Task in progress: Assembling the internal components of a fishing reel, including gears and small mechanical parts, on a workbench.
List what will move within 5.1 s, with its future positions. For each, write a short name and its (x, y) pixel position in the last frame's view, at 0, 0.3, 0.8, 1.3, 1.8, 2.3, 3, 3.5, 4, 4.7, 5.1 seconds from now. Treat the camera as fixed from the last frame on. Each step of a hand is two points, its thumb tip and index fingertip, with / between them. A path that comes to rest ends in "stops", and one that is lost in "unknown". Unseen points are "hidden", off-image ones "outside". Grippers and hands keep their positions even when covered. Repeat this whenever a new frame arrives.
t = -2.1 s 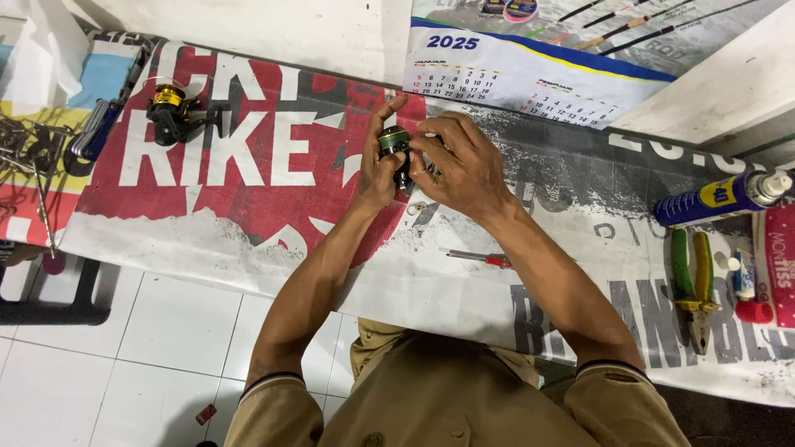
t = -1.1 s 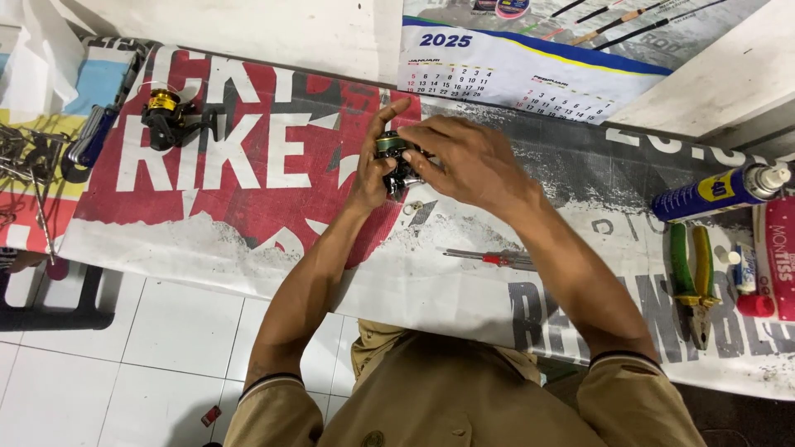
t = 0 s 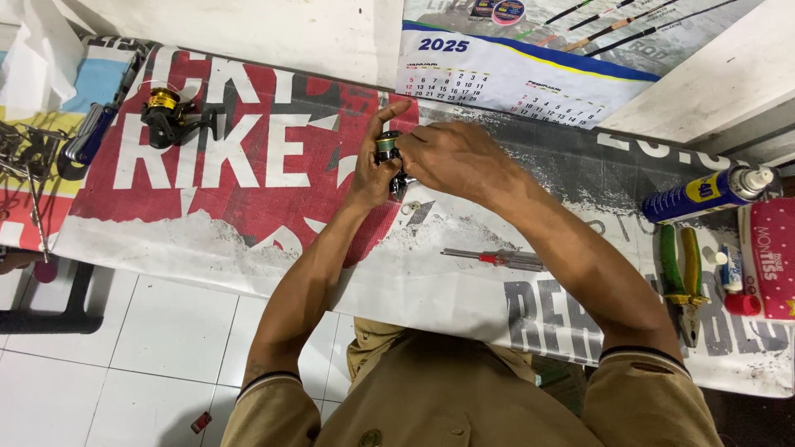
black and silver fishing reel with green line: (391, 160) (390, 160) (392, 157) (392, 156) (393, 156) (387, 149) (370, 136) (378, 139) (389, 150) (395, 157) (396, 161)
left hand: (390, 159)/(399, 95) (391, 158)/(397, 95) (391, 158)/(398, 95) (394, 155)/(398, 92) (391, 157)/(397, 97) (382, 148)/(389, 101) (355, 132)/(352, 92) (371, 141)/(365, 89) (388, 150)/(388, 99) (377, 145)/(401, 109) (386, 154)/(408, 109)
right hand: (403, 160)/(415, 160) (405, 152)/(411, 155) (409, 154)/(411, 149) (407, 150)/(413, 151) (409, 150)/(415, 152) (402, 143)/(401, 125) (389, 195)/(381, 189) (397, 193)/(388, 188) (408, 173)/(404, 165) (413, 179)/(409, 173) (417, 179)/(410, 175)

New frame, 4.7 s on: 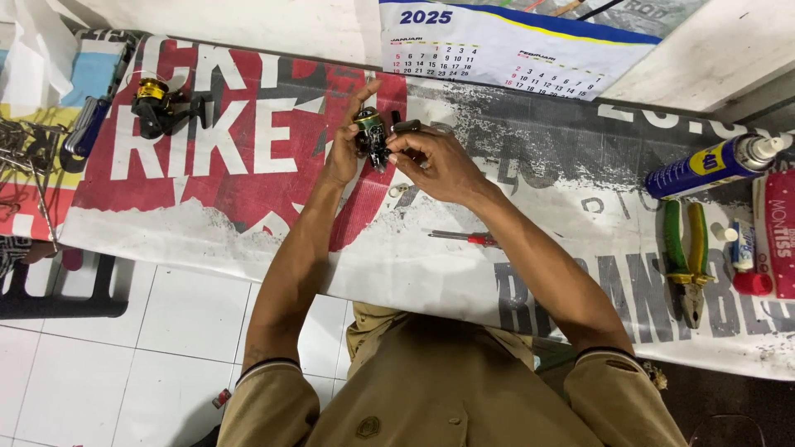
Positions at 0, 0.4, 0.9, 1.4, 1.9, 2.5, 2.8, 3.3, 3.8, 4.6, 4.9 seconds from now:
small black plastic reel part: (389, 151) (389, 156) (390, 149) (387, 153) (384, 161) (382, 167) (383, 167) (384, 172) stops
left hand: (353, 125)/(379, 85) (366, 133)/(387, 85) (382, 144)/(385, 85) (386, 149)/(389, 109) (383, 157)/(386, 122) (388, 158)/(394, 122) (384, 153)/(393, 111) (383, 152)/(390, 102) (375, 153)/(385, 108) (378, 152)/(381, 110) (374, 152)/(377, 105)
right hand: (391, 158)/(388, 152) (396, 158)/(389, 154) (397, 149)/(393, 144) (396, 149)/(389, 144) (395, 163)/(389, 159) (390, 168)/(383, 165) (391, 169)/(383, 165) (390, 175)/(386, 170) (389, 178)/(385, 170) stops

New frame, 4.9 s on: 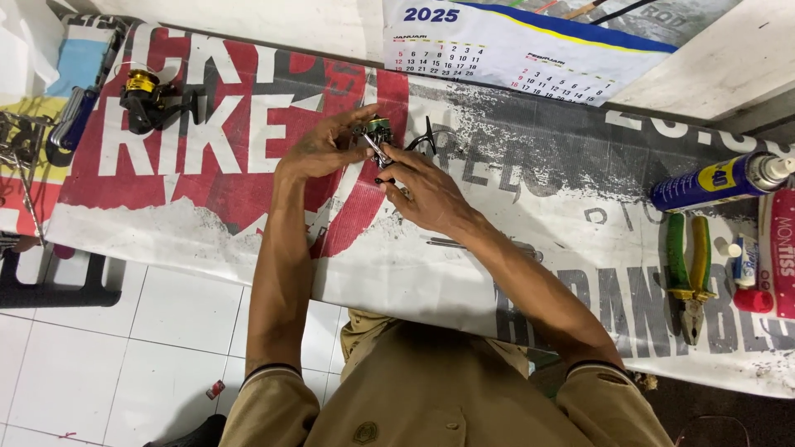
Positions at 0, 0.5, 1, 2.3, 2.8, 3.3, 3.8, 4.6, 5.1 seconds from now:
left hand: (372, 156)/(377, 108) (373, 140)/(370, 110) (370, 136)/(368, 131) (378, 137)/(381, 122) (374, 147)/(387, 124) (371, 148)/(385, 117) (362, 156)/(380, 123) (361, 152)/(373, 128) (354, 148)/(361, 129)
right hand: (383, 187)/(380, 178) (388, 182)/(386, 177) (394, 177)/(394, 171) (399, 181)/(397, 169) (397, 185)/(392, 179) (405, 177)/(401, 174) (404, 178)/(401, 172) (397, 187)/(390, 181) (395, 190)/(391, 186)

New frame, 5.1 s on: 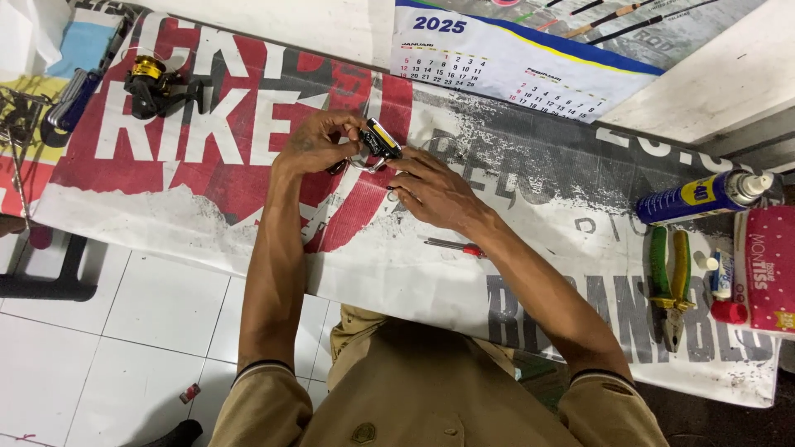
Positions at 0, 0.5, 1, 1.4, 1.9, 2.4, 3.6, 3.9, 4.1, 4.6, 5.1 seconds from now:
small black plastic reel part: hidden (404, 177) (415, 175) (445, 167) (451, 201) (446, 197) (440, 203) (439, 204) (438, 203) stops
crumpled stained tissue wad: hidden (321, 136) (407, 168) (437, 178) (444, 199) hidden (450, 211) (474, 205) (477, 201) (454, 198) (449, 206)
left hand: (357, 147)/(366, 129) (295, 99)/(315, 73) (382, 201)/(372, 113) (442, 188)/(439, 155) (443, 210)/(441, 182) (445, 197)/(446, 181) (442, 216)/(428, 170) (434, 211)/(401, 168) (431, 208)/(382, 159) (422, 214)/(367, 180) (428, 215)/(378, 184)
right hand: (395, 190)/(391, 186) (407, 188)/(402, 183) (413, 182)/(417, 158) (455, 173)/(455, 162) (460, 208)/(459, 183) (447, 207)/(449, 192) (469, 222)/(450, 210) (488, 224)/(477, 214) (493, 212)/(484, 204) (470, 206)/(465, 207) (465, 213)/(454, 215)

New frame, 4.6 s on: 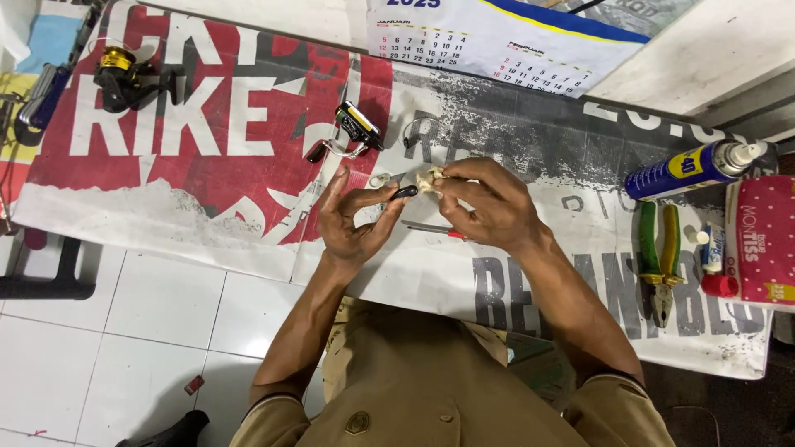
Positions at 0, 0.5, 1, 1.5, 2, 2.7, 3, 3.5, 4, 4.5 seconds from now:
small black plastic reel part: (406, 191) (410, 191) (404, 188) (304, 169) (310, 181) (329, 191) (337, 195) (350, 202) (361, 203) (370, 196)
crumpled stained tissue wad: (431, 181) (424, 190) (428, 194) (465, 173) (459, 170) (393, 236) (389, 236) (390, 246) (414, 213) (395, 196)
left hand: (400, 199)/(339, 166) (407, 200)/(351, 170) (404, 193)/(347, 160) (306, 175)/(302, 163) (314, 182)/(308, 168) (373, 238)/(383, 226) (380, 239)/(380, 225) (351, 205)/(351, 191) (363, 209)/(361, 191) (365, 201)/(369, 182)
right hand: (447, 189)/(442, 190) (440, 196)/(429, 198) (438, 202)/(434, 190) (480, 171)/(468, 164) (458, 188)/(456, 183) (396, 239)/(386, 223) (394, 236)/(384, 223) (396, 246)/(387, 235) (423, 221)/(425, 217) (402, 198)/(386, 186)

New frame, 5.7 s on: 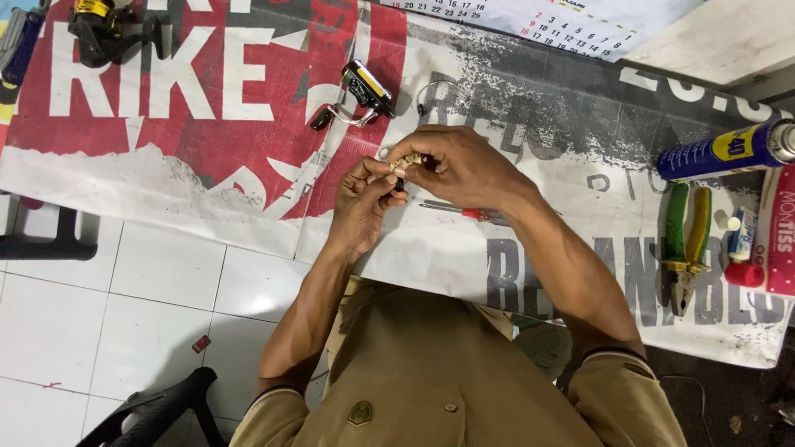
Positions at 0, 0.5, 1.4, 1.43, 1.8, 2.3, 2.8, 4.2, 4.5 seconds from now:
small black plastic reel part: (399, 183) (397, 167) (400, 166) (400, 166) (401, 166) (410, 168) (402, 162) (411, 175) (409, 176)
crumpled stained tissue wad: (409, 163) (412, 154) (435, 164) (435, 165) (449, 176) (451, 189) (446, 166) (439, 174) (438, 175)
left hand: (389, 178)/(390, 171) (390, 171)/(390, 165) (392, 171)/(395, 161) (392, 171)/(395, 161) (393, 171)/(395, 161) (403, 169)/(404, 161) (393, 167)/(398, 160) (399, 176)/(406, 165) (401, 178)/(411, 168)
right hand: (406, 169)/(385, 156) (414, 154)/(400, 146) (432, 163)/(425, 148) (433, 163)/(425, 149) (425, 173)/(419, 159) (435, 174)/(419, 164) (438, 164)/(426, 148) (412, 171)/(416, 179) (411, 172)/(421, 181)

